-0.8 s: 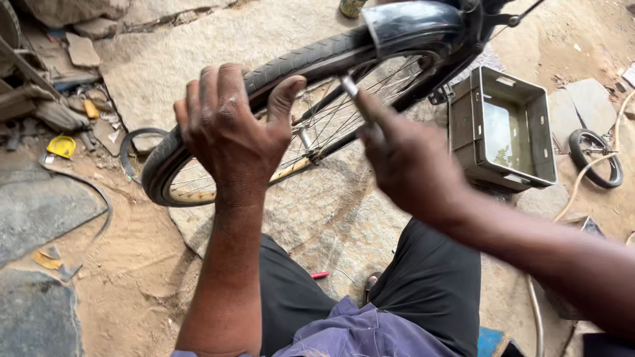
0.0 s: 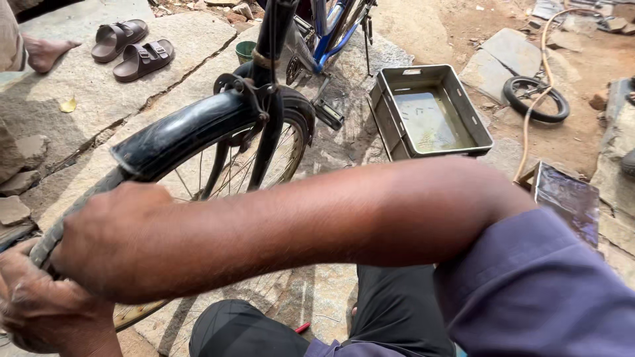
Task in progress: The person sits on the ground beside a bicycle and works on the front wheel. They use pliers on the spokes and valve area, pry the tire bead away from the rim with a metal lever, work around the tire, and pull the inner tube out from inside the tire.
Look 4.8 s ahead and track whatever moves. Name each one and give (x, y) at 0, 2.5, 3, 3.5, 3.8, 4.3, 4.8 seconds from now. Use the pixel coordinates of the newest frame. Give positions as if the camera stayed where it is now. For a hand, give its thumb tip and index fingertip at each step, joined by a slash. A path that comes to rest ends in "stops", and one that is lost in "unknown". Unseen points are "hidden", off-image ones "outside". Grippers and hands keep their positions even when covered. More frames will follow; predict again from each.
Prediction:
metal tire lever: hidden hidden hidden hidden (135, 206) (196, 198) (196, 198)
metal tire lever: hidden hidden (389, 246) (388, 240) (384, 200) (223, 285) (96, 307)
bicycle front wheel with black tire: (184, 203) (219, 242) (222, 229) (225, 217) (227, 210) (206, 222) (189, 238)
left hand: (86, 251)/(48, 264) (50, 328)/(21, 326) unknown
right hand: (103, 261)/(106, 250) (268, 265)/(261, 254) (385, 243)/(390, 249) (374, 241)/(383, 251) (388, 218)/(384, 213) (301, 301)/(264, 261) (192, 184)/(199, 177)

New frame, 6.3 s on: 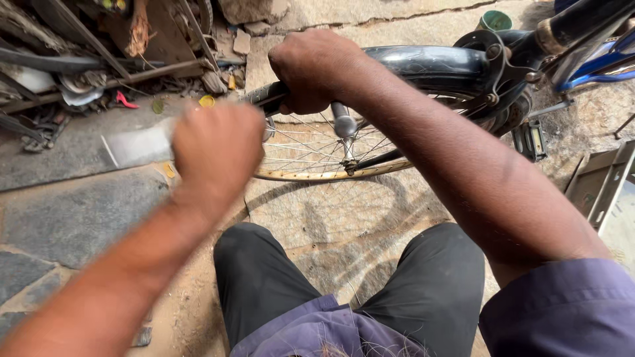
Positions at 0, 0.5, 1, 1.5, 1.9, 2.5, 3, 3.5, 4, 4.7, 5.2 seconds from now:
metal tire lever: (341, 118) (341, 118) (341, 118) (341, 118) (289, 86) (328, 150) (346, 163) (322, 193) (418, 163) (422, 161) (381, 221)
metal tire lever: (184, 142) (222, 120) (273, 160) (305, 156) (297, 159) (299, 156) (291, 158) (290, 156) (284, 154) (268, 163) (270, 163)
bicycle front wheel with black tire: (352, 129) (347, 135) (341, 132) (329, 141) (324, 148) (313, 152) (336, 144) (335, 144) (339, 138) (347, 136) (339, 138)
left hand: (241, 114)/(227, 117) (223, 145)/(222, 129) (280, 177)/(260, 147) (324, 155)/(290, 138) (311, 156)/(289, 137) (311, 142)/(314, 140) (306, 137)/(311, 136) (311, 137)/(313, 136) (308, 131)/(310, 134) (260, 125)/(289, 138) (273, 132)/(295, 139)
right hand: (289, 115)/(302, 91) (263, 58)/(265, 57) (289, 107)/(303, 85) (312, 128)/(312, 110) (268, 86)/(316, 77) (341, 162)/(351, 136) (348, 171)/(351, 157) (321, 197)/(324, 204) (408, 158)/(392, 163) (413, 151)/(398, 151) (389, 222)/(377, 230)

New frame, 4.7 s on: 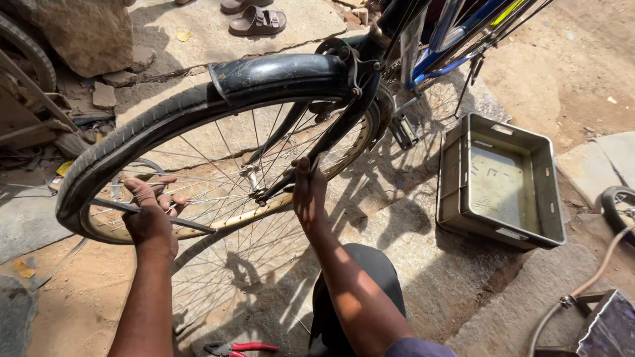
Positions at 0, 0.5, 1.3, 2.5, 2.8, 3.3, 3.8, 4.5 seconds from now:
metal tire lever: (314, 167) (301, 237) (259, 110) (277, 185) (280, 178) (253, 190) (245, 184) (265, 214)
metal tire lever: (151, 215) (107, 222) (117, 238) (116, 234) (119, 251) (104, 291) hidden hidden
bicycle front wheel with black tire: (238, 164) (225, 167) (195, 179) (223, 177) (231, 170) (250, 177) (244, 175) (243, 167)
left hand: (126, 175)/(172, 181) (146, 178)/(179, 181) (163, 193)/(188, 187) (172, 195)/(185, 197) (186, 227)/(182, 213) (151, 275)/(144, 266) (255, 311)/(246, 300) (96, 222)/(92, 222)
right hand: (305, 160)/(294, 165) (306, 236)/(299, 249) (263, 125)/(275, 101) (269, 182)/(279, 192) (274, 185)/(281, 188) (247, 184)/(249, 189) (241, 181)/(242, 183) (253, 209)/(255, 200)

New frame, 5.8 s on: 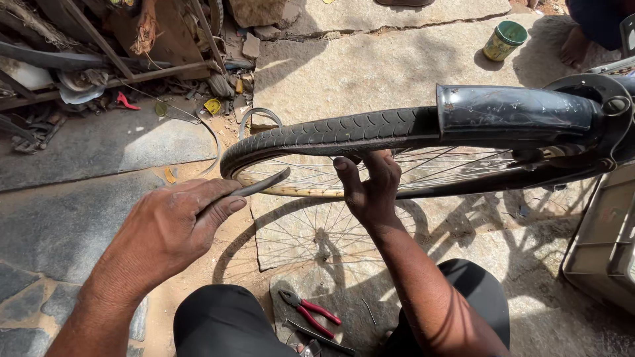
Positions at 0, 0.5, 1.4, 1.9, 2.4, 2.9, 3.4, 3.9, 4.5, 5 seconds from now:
metal tire lever: (243, 191) (152, 122) (174, 126) (219, 164) (210, 187) (147, 152) (219, 210) (184, 198) (263, 212) (289, 182)
bicycle front wheel with black tire: (397, 159) (372, 139) (367, 144) (369, 145) (365, 146) (365, 149) (363, 149) (358, 148) (370, 147) (387, 170)
left hand: (241, 201)/(234, 185) (204, 130)/(187, 124) (251, 134)/(233, 126) (246, 144)/(237, 145) (225, 187)/(221, 183) (211, 165)/(203, 157) (229, 209)/(224, 209) (218, 186)/(218, 188) (254, 182)/(254, 177) (302, 197)/(303, 171)
right hand: (337, 161)/(345, 151) (319, 116)/(298, 122) (323, 127)/(309, 147) (318, 116)/(307, 136) (315, 118)/(307, 135) (310, 136)/(302, 152) (314, 134)/(308, 146) (315, 138)/(308, 151) (426, 170)/(430, 169) (441, 178)/(419, 187)

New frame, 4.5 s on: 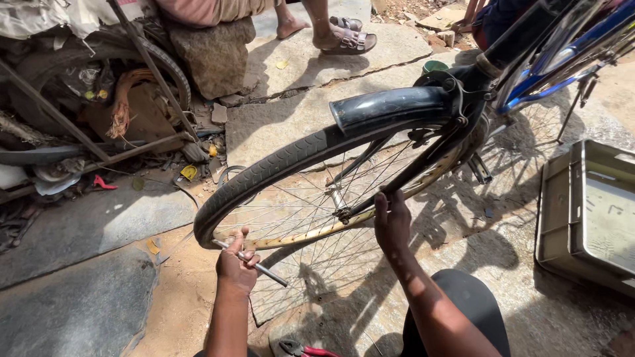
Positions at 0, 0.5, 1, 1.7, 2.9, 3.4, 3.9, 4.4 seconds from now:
metal tire lever: (252, 263) (270, 225) (213, 323) (243, 265) (171, 259) (248, 231) (153, 261) (291, 276)
bicycle front wheel with black tire: (337, 183) (349, 199) (341, 197) (341, 197) (348, 197) (342, 184) (337, 182) (327, 187)
left hand: (239, 236)/(238, 232) (283, 236)/(280, 214) (247, 315)/(252, 307) (248, 280)/(242, 256) (220, 254)/(198, 261) (267, 214)/(264, 216) (201, 246)/(196, 243) (291, 269)/(287, 267)
right hand: (385, 193)/(390, 192) (400, 198)/(386, 210) (397, 198)/(389, 199) (328, 207)/(328, 203) (325, 204)/(318, 192) (326, 174)/(308, 186) (325, 177)/(311, 186) (324, 176)/(313, 185)

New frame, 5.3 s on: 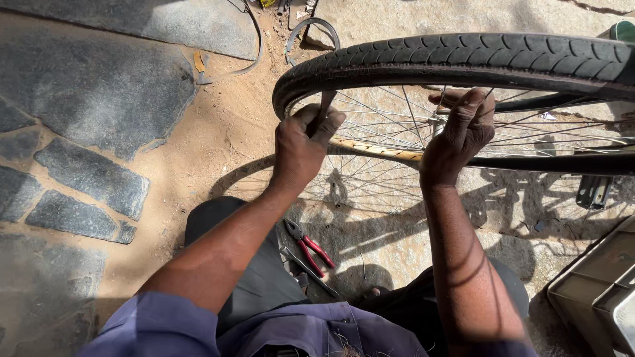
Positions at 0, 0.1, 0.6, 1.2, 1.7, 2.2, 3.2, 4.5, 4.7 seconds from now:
metal tire lever: (317, 116) (285, 124) (215, 80) (273, 118) (323, 143) (313, 166) (407, 71) (244, 84) (212, 50)
bicycle front wheel with black tire: (442, 114) (445, 112) (441, 113) (438, 107) (448, 103) (466, 137) (477, 121) (474, 117) (470, 114)
left hand: (332, 120)/(329, 118) (312, 129)/(306, 122) (268, 103)/(261, 101) (283, 112)/(287, 114) (329, 117)/(332, 103) (346, 137)/(361, 113) (384, 88)/(363, 57) (287, 95)/(278, 80) (271, 86)/(252, 70)
right hand: (482, 91)/(448, 97) (481, 92)/(448, 98) (483, 94)/(452, 100) (486, 79)/(458, 84) (516, 169)/(495, 160) (512, 176)/(468, 171) (442, 102)/(404, 94) (439, 79)/(403, 84) (435, 98)/(400, 102)

